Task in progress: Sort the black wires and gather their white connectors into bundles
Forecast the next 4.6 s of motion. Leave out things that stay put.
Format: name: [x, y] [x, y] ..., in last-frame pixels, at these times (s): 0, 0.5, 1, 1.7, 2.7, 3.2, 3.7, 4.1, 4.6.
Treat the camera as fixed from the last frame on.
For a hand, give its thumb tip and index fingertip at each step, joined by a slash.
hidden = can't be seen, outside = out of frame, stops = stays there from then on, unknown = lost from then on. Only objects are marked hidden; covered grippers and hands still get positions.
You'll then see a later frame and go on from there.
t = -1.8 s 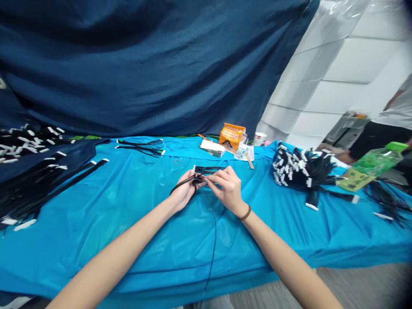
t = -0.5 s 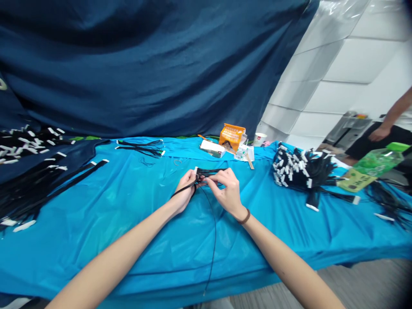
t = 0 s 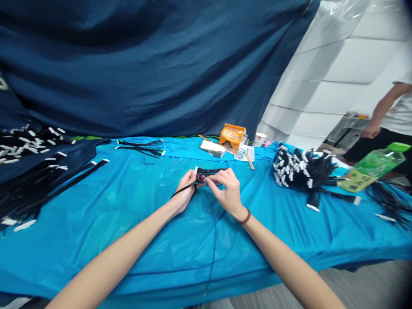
black wire harness with white connectors: [201, 176] [203, 179] [204, 179] [190, 168] [198, 173] [200, 174] [203, 174] [204, 172] [219, 178]
left hand: [198, 172]/[202, 176] [202, 175]/[204, 181] [201, 175]/[204, 181] [183, 166]/[183, 169] [192, 170]/[196, 175] [192, 170]/[197, 176] [198, 172]/[200, 180] [198, 170]/[200, 179] [201, 180]/[204, 169]
right hand: [208, 178]/[206, 182] [206, 182]/[204, 183] [205, 182]/[203, 183] [201, 184]/[195, 182] [207, 180]/[208, 188] [210, 180]/[210, 188] [207, 178]/[204, 182] [208, 176]/[208, 176] [229, 159]/[217, 159]

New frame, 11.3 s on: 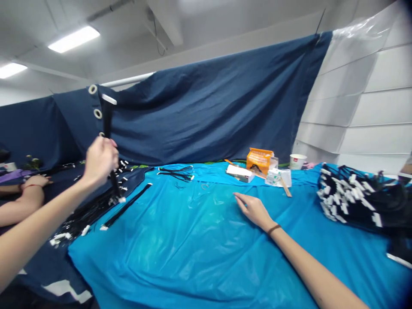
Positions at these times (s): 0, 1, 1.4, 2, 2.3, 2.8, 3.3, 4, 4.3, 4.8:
black wire harness with white connectors: [108, 146] [228, 228] [227, 235] [226, 237] [226, 238] stops
left hand: [110, 140]/[117, 146] [221, 197]/[227, 200] [223, 198]/[226, 200] [222, 198]/[224, 200] [222, 199]/[224, 202] [222, 199]/[224, 201] [222, 199]/[224, 202] [225, 202]/[226, 199] [225, 200]/[226, 200] [228, 201]/[229, 201]
right hand: [236, 199]/[232, 194] [226, 201]/[226, 208] [222, 206]/[224, 214] [222, 208]/[226, 216] [221, 208]/[226, 217] [221, 208]/[226, 217] [221, 206]/[226, 217] [225, 202]/[228, 213] [227, 199]/[226, 204] [229, 198]/[227, 203]

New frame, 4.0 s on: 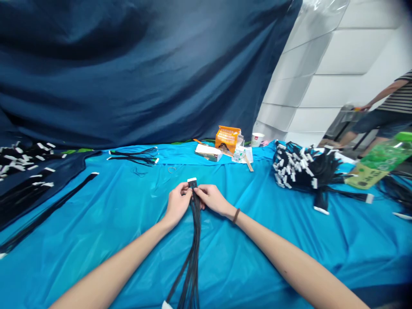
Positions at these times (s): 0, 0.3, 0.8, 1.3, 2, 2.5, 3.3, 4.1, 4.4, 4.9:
black wire harness with white connectors: [196, 227] [195, 228] [197, 228] [197, 228] [197, 228] [197, 223] [179, 181] [169, 179] [168, 182] [182, 191]
left hand: [193, 188]/[194, 184] [193, 186]/[194, 185] [197, 187]/[198, 186] [197, 187]/[197, 186] [192, 183]/[193, 184] [197, 195]/[198, 206] [172, 168]/[171, 173] [169, 173]/[170, 174] [169, 176]/[172, 176] [184, 183]/[187, 184]
right hand: [193, 189]/[197, 199] [195, 184]/[194, 190] [197, 183]/[196, 188] [197, 188]/[195, 186] [198, 182]/[197, 183] [201, 182]/[196, 172] [201, 185]/[195, 175] [230, 157]/[218, 162] [219, 164]/[214, 170] [216, 172]/[214, 185]

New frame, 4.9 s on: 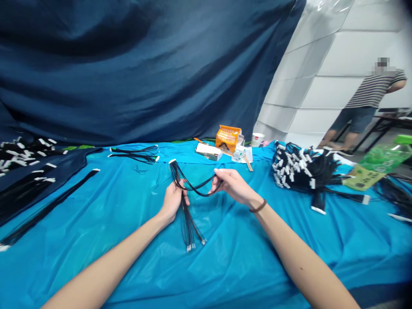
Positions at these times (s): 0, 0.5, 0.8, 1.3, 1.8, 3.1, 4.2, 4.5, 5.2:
black wire harness with white connectors: [182, 189] [185, 189] [187, 192] [186, 198] [189, 198] [215, 197] [207, 217] [206, 207] [193, 209]
left hand: [185, 181]/[187, 182] [188, 181]/[187, 185] [192, 182]/[191, 184] [195, 181]/[192, 179] [202, 189]/[196, 183] [218, 218]/[232, 221] [204, 210]/[204, 211] [198, 185]/[191, 196] [191, 172]/[186, 156]
right hand: [216, 170]/[214, 184] [223, 167]/[220, 183] [221, 167]/[219, 183] [209, 177]/[212, 195] [213, 175]/[216, 184] [228, 165]/[225, 164] [204, 180]/[204, 186] [209, 174]/[205, 181] [191, 186]/[187, 194]

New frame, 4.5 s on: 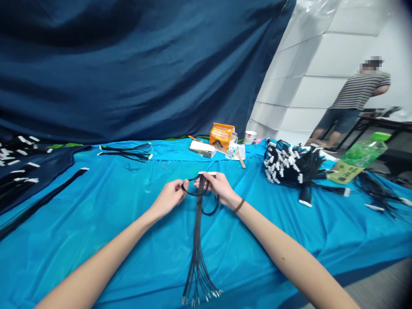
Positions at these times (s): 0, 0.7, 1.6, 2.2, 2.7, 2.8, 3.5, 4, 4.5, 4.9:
black wire harness with white connectors: [200, 204] [186, 206] [180, 214] [178, 209] [179, 199] [179, 199] [188, 203] stops
left hand: [191, 183]/[185, 194] [184, 169]/[179, 153] [193, 189]/[195, 206] [185, 183]/[182, 191] [182, 181]/[180, 183] [182, 179]/[181, 183] [189, 188]/[188, 191] [186, 186]/[186, 186] stops
right hand: [202, 171]/[199, 178] [184, 183]/[181, 192] [177, 202]/[184, 212] [186, 209]/[186, 202] [202, 178]/[204, 179] [203, 174]/[205, 174] [206, 170]/[205, 167] [197, 190]/[191, 181] [190, 199]/[187, 199] [190, 199]/[187, 199]

